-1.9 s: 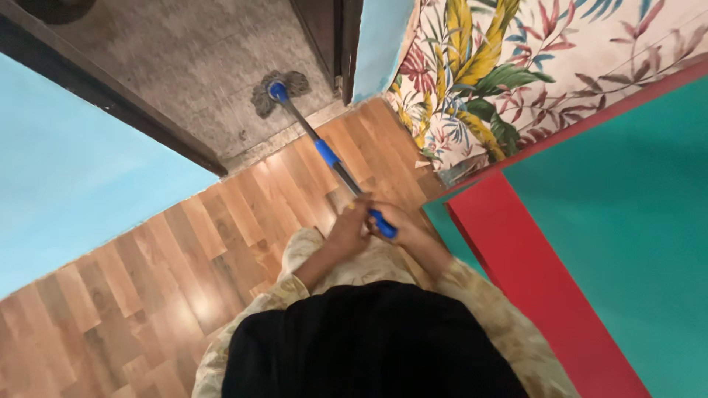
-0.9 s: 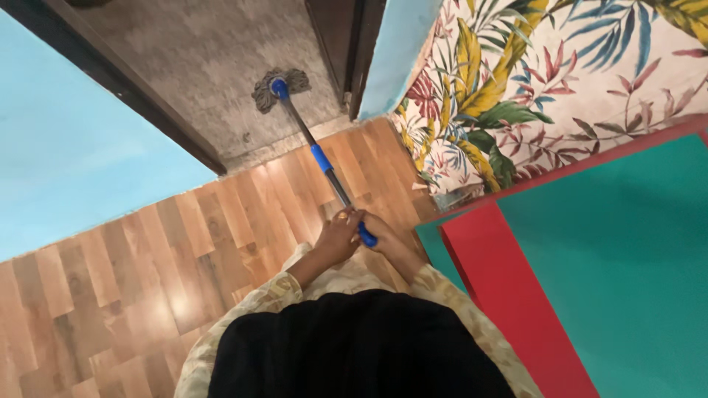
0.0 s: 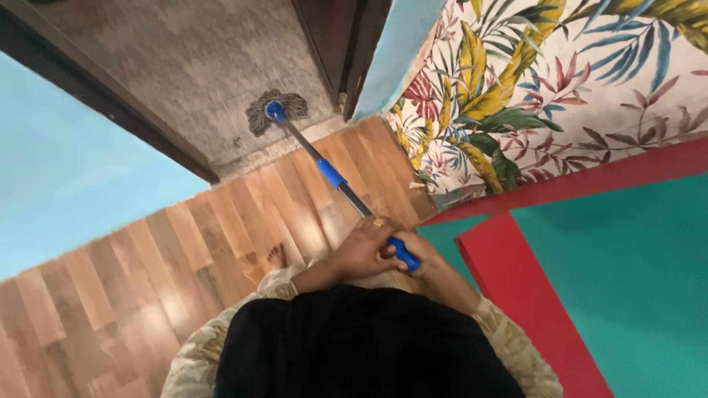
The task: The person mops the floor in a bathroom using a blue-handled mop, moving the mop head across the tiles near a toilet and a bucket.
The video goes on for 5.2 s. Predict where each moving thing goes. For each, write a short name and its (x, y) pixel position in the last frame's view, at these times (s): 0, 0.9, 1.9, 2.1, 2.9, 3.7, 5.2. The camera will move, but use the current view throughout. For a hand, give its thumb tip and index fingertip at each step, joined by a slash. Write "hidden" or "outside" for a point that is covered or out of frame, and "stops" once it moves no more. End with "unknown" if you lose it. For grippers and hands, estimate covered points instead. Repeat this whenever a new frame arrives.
blue-handled string mop: (330, 172) (299, 176) (305, 146) (285, 116) (310, 128) (274, 93) outside
left hand: (402, 271)/(399, 232) (361, 273)/(372, 244) (368, 237)/(372, 212) (347, 195)/(340, 175) (385, 224)/(380, 184) (345, 202)/(347, 164) (265, 28)/outside
right hand: (387, 234)/(379, 232) (373, 255)/(371, 268) (366, 217)/(359, 228) (330, 189)/(321, 184) (365, 193)/(358, 192) (334, 175)/(328, 179) (240, 37)/(240, 42)

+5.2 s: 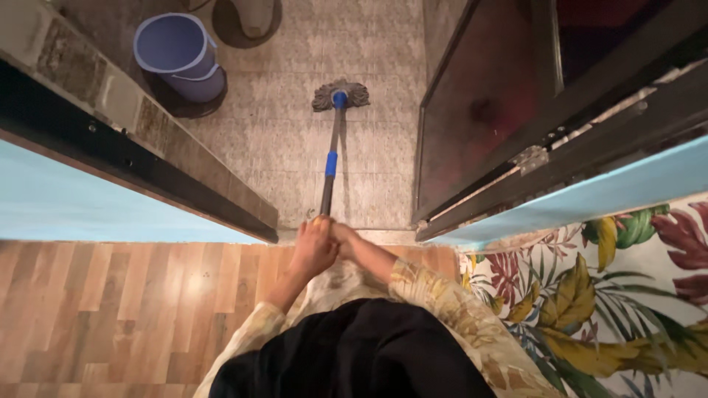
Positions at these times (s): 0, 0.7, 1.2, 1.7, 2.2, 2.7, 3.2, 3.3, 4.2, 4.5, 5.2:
blue-handled string mop: (331, 165) (322, 148) (307, 124) (312, 65) (310, 59) outside outside outside outside outside outside
left hand: (333, 244)/(330, 220) (314, 220)/(318, 204) (279, 199)/(287, 179) (297, 130)/(300, 117) (295, 131)/(294, 113) (342, 64)/(344, 47) (344, 29)/(342, 12) (346, 23)/(345, 6) outside outside outside
right hand: (314, 223)/(312, 226) (307, 217)/(301, 219) (282, 200)/(275, 205) (295, 138)/(286, 139) (285, 126)/(275, 135) (330, 74)/(324, 78) (326, 67)/(315, 75) (329, 64)/(318, 69) outside outside outside

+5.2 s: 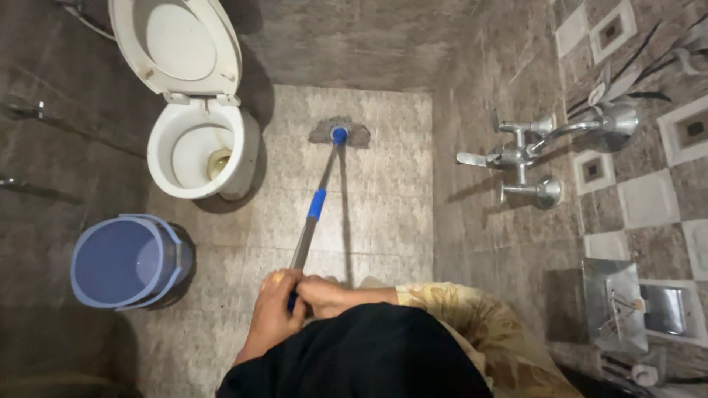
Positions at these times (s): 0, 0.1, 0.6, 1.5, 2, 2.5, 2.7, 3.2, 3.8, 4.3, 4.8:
blue-handled string mop: (316, 203) (318, 187) (325, 185) (321, 183) (308, 232) (306, 270) (301, 307) (316, 285) outside (314, 381) outside
left hand: (301, 296)/(301, 275) (308, 275)/(308, 257) (317, 274)/(313, 254) (319, 272)/(318, 256) (298, 330)/(297, 313) (302, 380)/(305, 358) outside (317, 392)/(322, 371) outside outside outside
right hand: (298, 287)/(291, 285) (301, 267)/(294, 268) (302, 263)/(295, 267) (304, 255)/(298, 260) (293, 305)/(284, 307) (295, 336)/(288, 341) (297, 385)/(288, 391) (304, 334)/(297, 339) outside outside outside

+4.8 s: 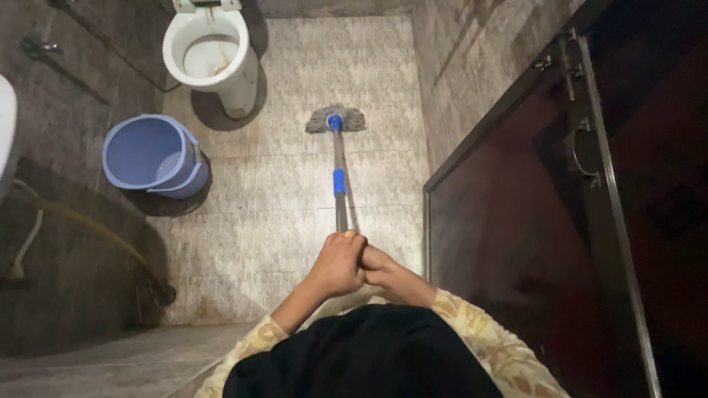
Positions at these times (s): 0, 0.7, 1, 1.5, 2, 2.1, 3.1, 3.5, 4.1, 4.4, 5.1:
blue-handled string mop: (338, 181) (347, 235) (339, 252) (340, 255) (344, 295) (348, 279) (359, 311) (359, 357) (355, 351) (356, 384) (364, 374)
left hand: (359, 265)/(360, 247) (369, 341)/(369, 319) (355, 359)/(357, 334) (351, 369)/(356, 341) outside/(358, 372) (358, 381)/(351, 350) outside/(351, 392) outside outside outside outside
right hand: (356, 266)/(342, 252) (353, 297)/(343, 301) (340, 304)/(331, 308) (343, 314)/(333, 317) (337, 359)/(332, 365) (334, 336)/(329, 344) outside outside outside outside outside

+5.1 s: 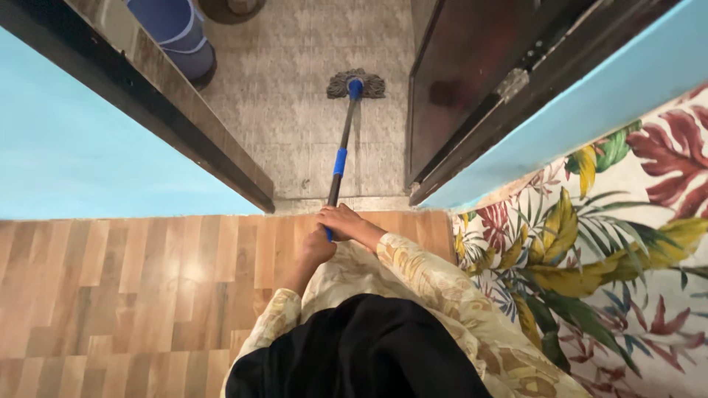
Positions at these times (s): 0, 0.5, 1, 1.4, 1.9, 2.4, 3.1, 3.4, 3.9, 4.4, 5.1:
blue-handled string mop: (340, 161) (325, 214) (345, 173) (351, 210) (348, 173) (375, 205) (363, 193) (373, 202) (370, 178) (387, 215) (382, 215)
left hand: (326, 244)/(319, 230) (300, 329)/(290, 309) (335, 259)/(326, 245) (348, 322)/(333, 302) (358, 252)/(343, 234) (386, 306)/(374, 277) (366, 288)/(360, 263) (370, 297)/(365, 269) (371, 264)/(364, 242) (393, 322)/(394, 306) (383, 312)/(378, 304)
right hand: (325, 230)/(322, 224) (299, 312)/(296, 300) (334, 249)/(330, 241) (346, 302)/(338, 294) (352, 242)/(346, 236) (383, 295)/(377, 282) (363, 275)/(357, 266) (365, 285)/(362, 273) (367, 257)/(362, 243) (380, 284)/(385, 274) (374, 312)/(377, 296)

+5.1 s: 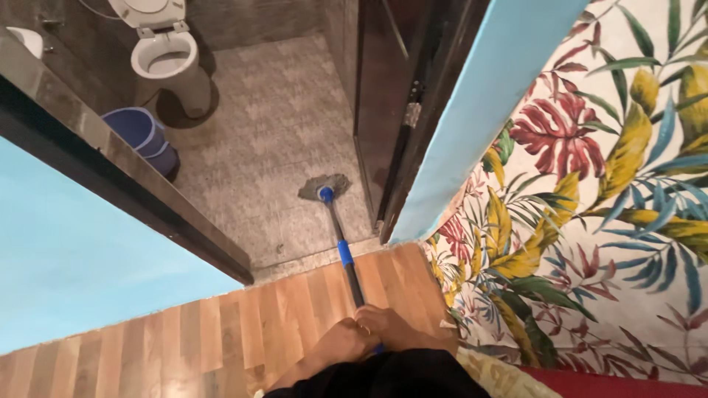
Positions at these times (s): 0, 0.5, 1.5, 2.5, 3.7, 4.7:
blue-handled string mop: (345, 252) (342, 234) (340, 256) (317, 229) (304, 238) (311, 269)
left hand: (372, 348)/(366, 342) (350, 318)/(353, 309) (358, 344)/(351, 333) (331, 324)/(328, 316) (317, 336)/(314, 324) (338, 369)/(340, 358)
right hand: (362, 347)/(360, 328) (346, 317)/(339, 301) (348, 344)/(339, 323) (325, 321)/(317, 304) (310, 319)/(305, 304) (327, 379)/(323, 364)

